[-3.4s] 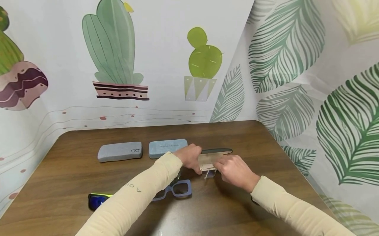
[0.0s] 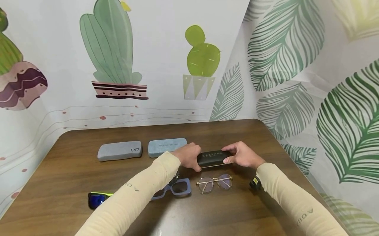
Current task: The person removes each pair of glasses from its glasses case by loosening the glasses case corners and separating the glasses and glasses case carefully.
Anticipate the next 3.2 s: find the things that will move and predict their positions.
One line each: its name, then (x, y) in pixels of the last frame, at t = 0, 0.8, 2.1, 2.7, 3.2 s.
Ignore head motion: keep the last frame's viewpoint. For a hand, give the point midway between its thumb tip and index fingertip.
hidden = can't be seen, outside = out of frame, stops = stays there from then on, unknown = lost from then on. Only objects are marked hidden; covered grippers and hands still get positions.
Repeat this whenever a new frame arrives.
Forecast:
black glasses case with beige lining: (214, 158) (215, 159) (216, 142) stops
left hand: (200, 165) (203, 167) (206, 146) stops
right hand: (224, 157) (223, 159) (226, 142) stops

